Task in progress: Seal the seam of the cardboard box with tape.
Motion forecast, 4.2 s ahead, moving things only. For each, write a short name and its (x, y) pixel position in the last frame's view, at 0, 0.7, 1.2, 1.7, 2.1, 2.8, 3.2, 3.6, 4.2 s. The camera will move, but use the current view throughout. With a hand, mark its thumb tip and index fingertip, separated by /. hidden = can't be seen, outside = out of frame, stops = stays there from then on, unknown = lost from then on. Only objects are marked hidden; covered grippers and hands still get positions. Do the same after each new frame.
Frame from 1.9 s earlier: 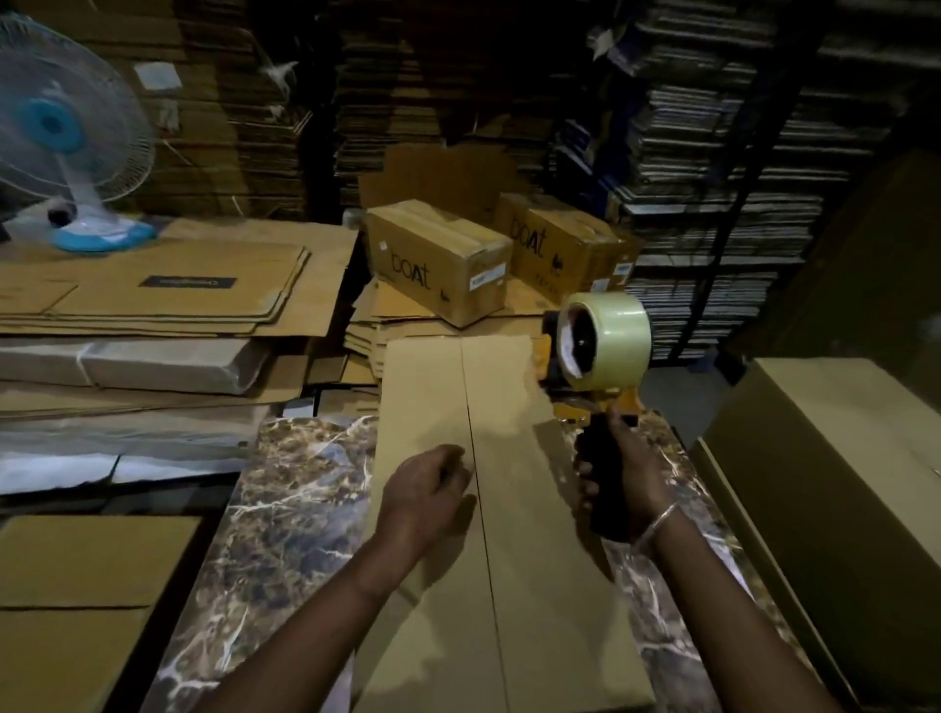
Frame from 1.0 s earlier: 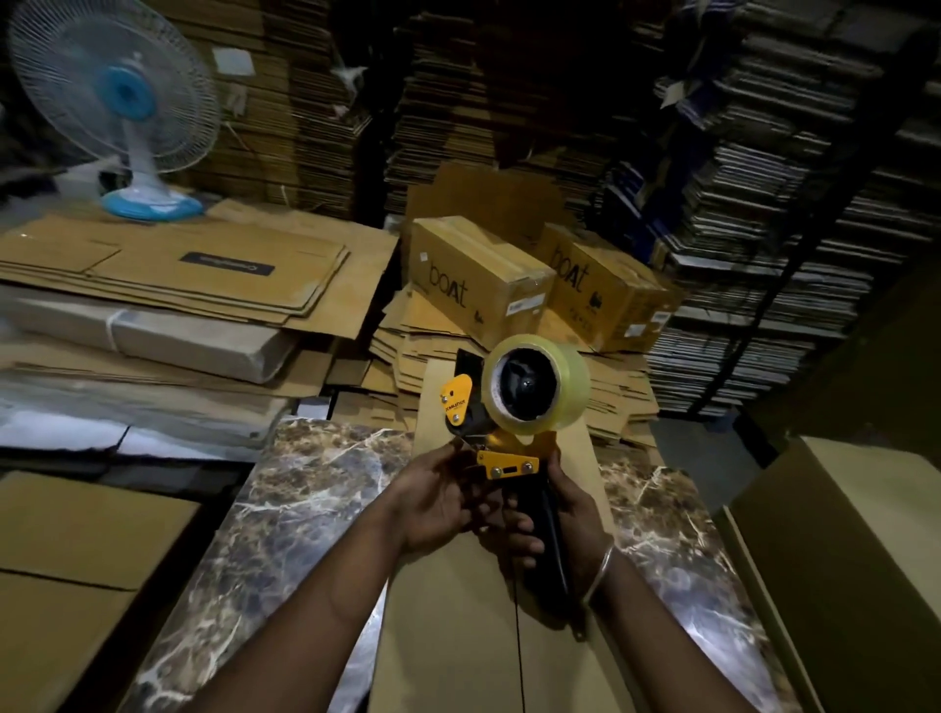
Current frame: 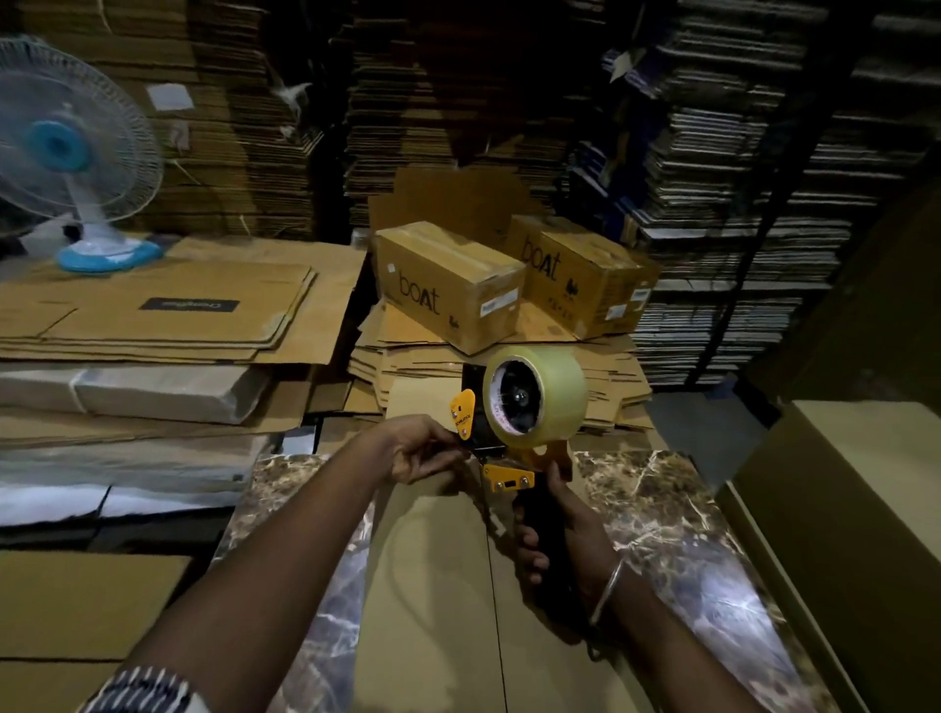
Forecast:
tape dispenser with clear tape roll: (523, 445) (508, 404) (500, 404) (492, 406) (490, 409) (495, 488) (492, 483) (496, 465) (502, 528)
long plain cardboard box: (488, 559) (488, 559) (488, 559) (488, 559) (488, 559) (480, 549) (478, 545) (484, 528) (489, 541)
left hand: (451, 448)/(461, 454) (470, 354)/(469, 370) (460, 370)/(465, 375) (472, 368)/(470, 372) (467, 376)/(462, 377) (492, 414)/(492, 381) (475, 430)/(487, 401) (473, 420)/(484, 387) (488, 454)/(498, 416)
right hand: (546, 462)/(520, 520) (514, 412)/(479, 454) (504, 409)/(477, 460) (498, 408)/(477, 446) (498, 411)/(479, 456) (510, 493)/(494, 555) (506, 489)/(485, 540) (509, 465)/(499, 529) (516, 541)/(504, 617)

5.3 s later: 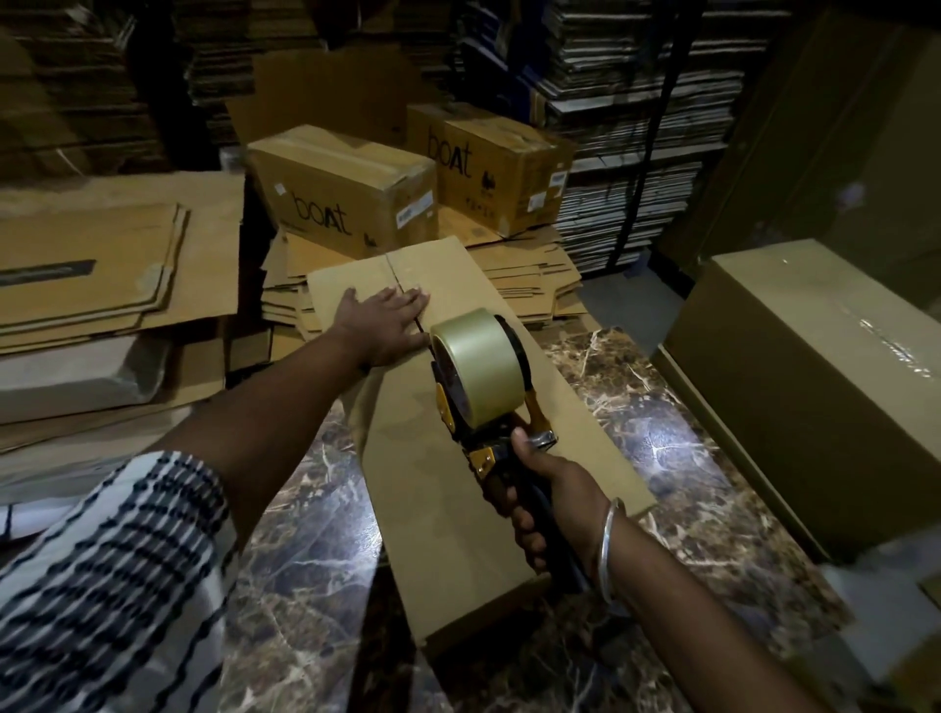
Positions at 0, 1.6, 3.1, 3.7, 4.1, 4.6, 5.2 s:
tape dispenser with clear tape roll: (493, 423) (500, 422) (507, 451) (508, 439) (522, 453) (555, 509) (557, 514)
long plain cardboard box: (456, 412) (455, 413) (439, 415) (442, 383) (443, 386) (433, 399) (435, 390)
left hand: (435, 336)/(423, 291) (363, 254)/(348, 267) (475, 407)/(478, 369) (454, 377)/(464, 342) (483, 409)/(486, 366) (495, 425)/(498, 372) (506, 429)/(515, 394)
right hand: (509, 428)/(518, 505) (516, 431)/(518, 501) (539, 460)/(525, 526) (535, 442)/(518, 497) (549, 461)/(525, 513) (586, 528)/(578, 608) (584, 535)/(577, 605)

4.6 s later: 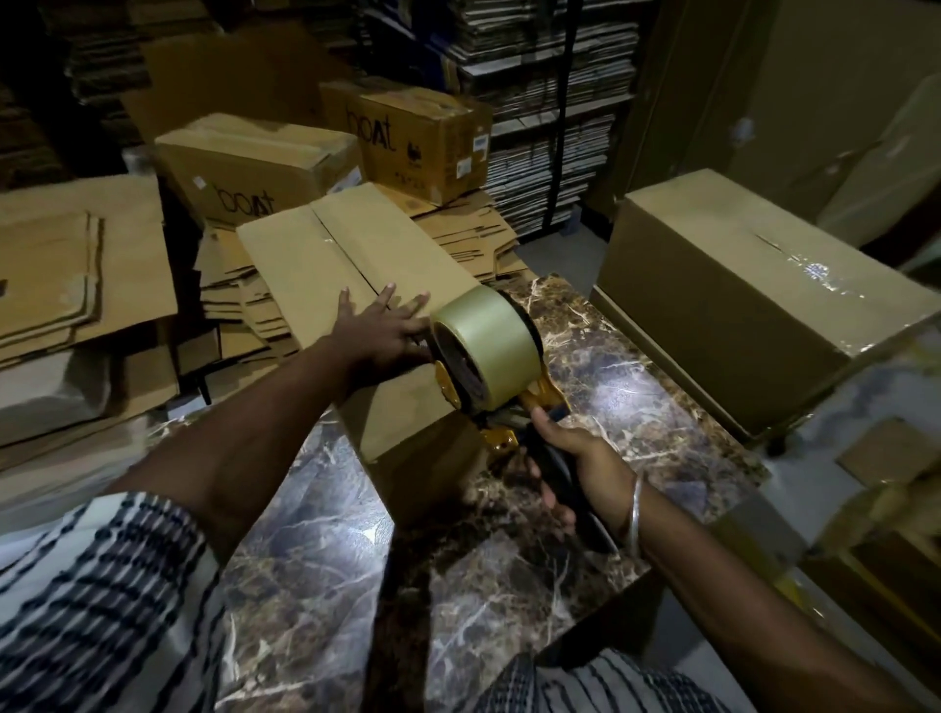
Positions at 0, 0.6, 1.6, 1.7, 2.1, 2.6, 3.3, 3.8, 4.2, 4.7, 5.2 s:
tape dispenser with clear tape roll: (503, 400) (506, 406) (542, 468) (546, 469) (537, 465) (533, 455) (625, 435) (629, 427) (633, 412) (594, 325) (453, 294)
long plain cardboard box: (385, 331) (387, 324) (390, 313) (391, 311) (392, 308) (392, 307) (396, 312) (391, 314) (390, 314) (423, 347) (404, 366)
left hand: (446, 350)/(444, 312) (457, 358)/(462, 329) (484, 338)/(504, 323) (501, 364)/(515, 361) (484, 382)/(508, 377) (477, 380)/(506, 385) (501, 384)/(511, 366) (496, 381)/(534, 339) (507, 378)/(539, 307) (448, 433)/(521, 378) (436, 500)/(436, 431)
right hand: (529, 407)/(534, 475) (530, 416)/(534, 477) (578, 507)/(564, 534) (571, 502)/(573, 545) (555, 509)/(569, 540) (556, 489)/(550, 510) (639, 465)/(611, 502) (643, 457)/(611, 496) (647, 436)/(608, 478) (613, 353)/(569, 407) (478, 315)/(452, 381)

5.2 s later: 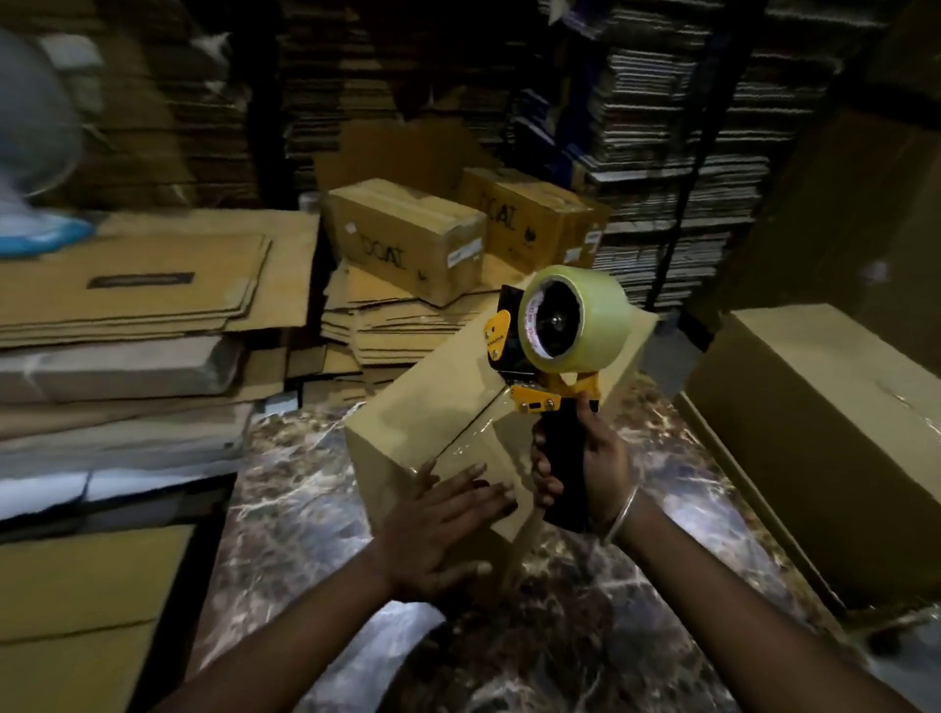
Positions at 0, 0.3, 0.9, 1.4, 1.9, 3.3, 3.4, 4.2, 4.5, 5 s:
tape dispenser with clear tape roll: (556, 368) (511, 356) (501, 369) (507, 373) (506, 376) (477, 405) (476, 411) (440, 428) (430, 441) (424, 443)
long plain cardboard box: (493, 419) (506, 402) (518, 399) stops
left hand: (491, 552)/(506, 486) (492, 509)/(419, 473) (488, 497)/(439, 486) (394, 401)/(421, 414) (421, 413)/(441, 419) (380, 449)/(394, 452) (366, 453)/(385, 455) (351, 394)/(342, 409) (339, 406)/(338, 419) (335, 409)/(335, 417)
right hand: (575, 391)/(534, 444) (529, 379)/(503, 433) (529, 387)/(496, 445) (536, 394)/(506, 459) (538, 396)/(507, 462) (504, 413)/(507, 482) (500, 419)/(508, 489) (463, 433)/(478, 501) (452, 445)/(467, 509) (449, 447)/(450, 506)

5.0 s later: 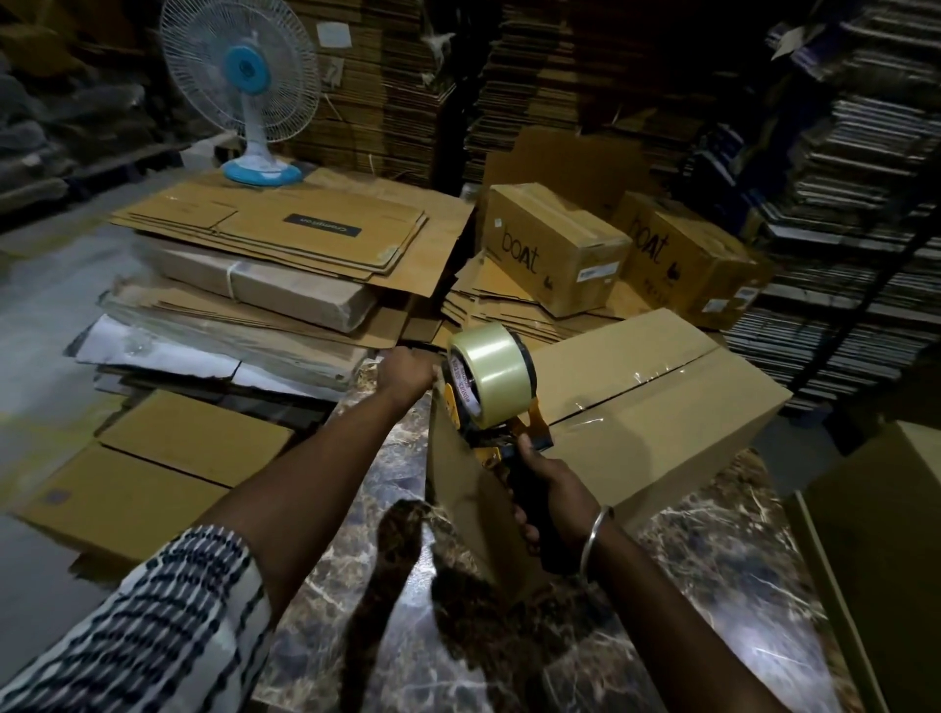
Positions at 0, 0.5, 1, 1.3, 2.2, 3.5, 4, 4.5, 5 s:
tape dispenser with clear tape roll: (496, 423) (500, 405) (498, 401) (511, 433) (538, 442) (591, 453) (598, 472) (611, 499) (614, 513)
long plain cardboard box: (588, 429) (588, 429) (588, 429) (598, 422) (611, 423) (633, 412) (632, 407) stops
left hand: (430, 372)/(428, 379) (449, 375)/(444, 379) (455, 357)/(441, 382) (453, 361)/(450, 386) (464, 357)/(475, 366) (537, 413)/(548, 393) (542, 412)/(548, 395) (556, 433)/(567, 402) (559, 441)/(568, 421)
right hand: (516, 434)/(499, 489) (517, 413)/(505, 476) (524, 408)/(511, 467) (542, 444)/(549, 510) (564, 462)/(554, 510) (622, 477)/(612, 544) (634, 500)/(625, 563) (642, 537)/(629, 596) (652, 552)/(640, 607)

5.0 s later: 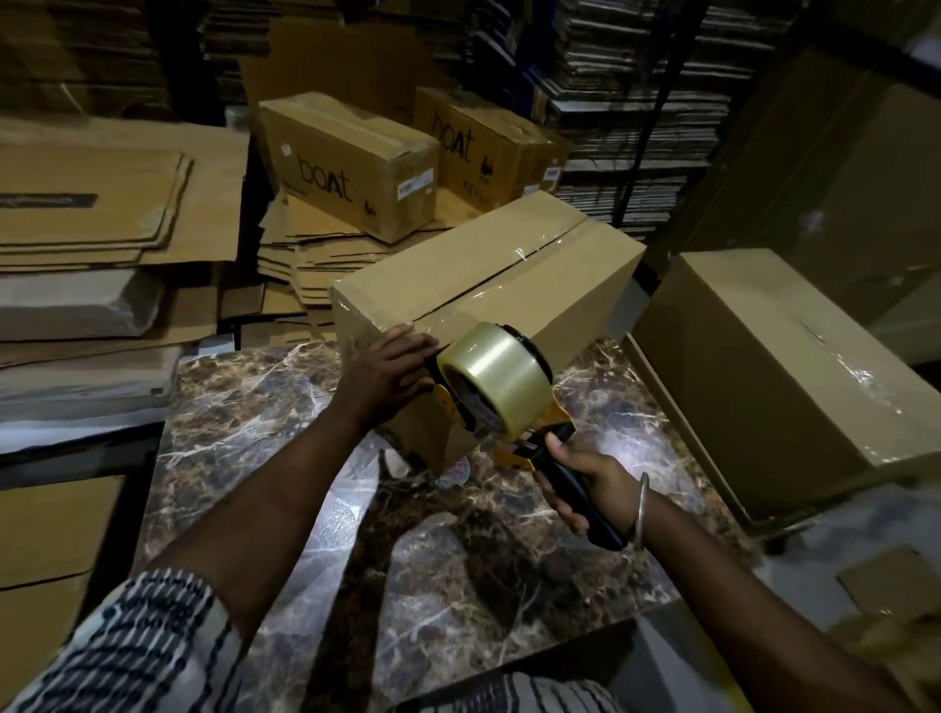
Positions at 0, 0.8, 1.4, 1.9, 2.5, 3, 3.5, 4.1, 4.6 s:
tape dispenser with clear tape roll: (503, 419) (554, 466) (543, 461) (604, 437) (617, 405) (595, 365) (452, 335) (342, 343) (340, 341)
long plain cardboard box: (482, 309) (501, 310) (509, 306) (526, 297) (514, 301) (492, 316) (448, 398) (422, 417) (417, 416)
left hand: (431, 370)/(434, 347) (471, 378)/(487, 368) (471, 403)/(493, 403) (485, 408)/(493, 405) (486, 396)/(523, 346) (473, 408)/(500, 336) (318, 520)/(380, 432) (181, 492)/(198, 451) (170, 488)/(191, 449)
right hand: (544, 440)/(548, 489) (606, 515)/(580, 531) (590, 505)/(559, 515) (631, 470)/(600, 504) (649, 453)/(606, 464) (619, 385)/(582, 421) (485, 362)/(458, 412) (368, 368)/(344, 430) (373, 364)/(345, 428)

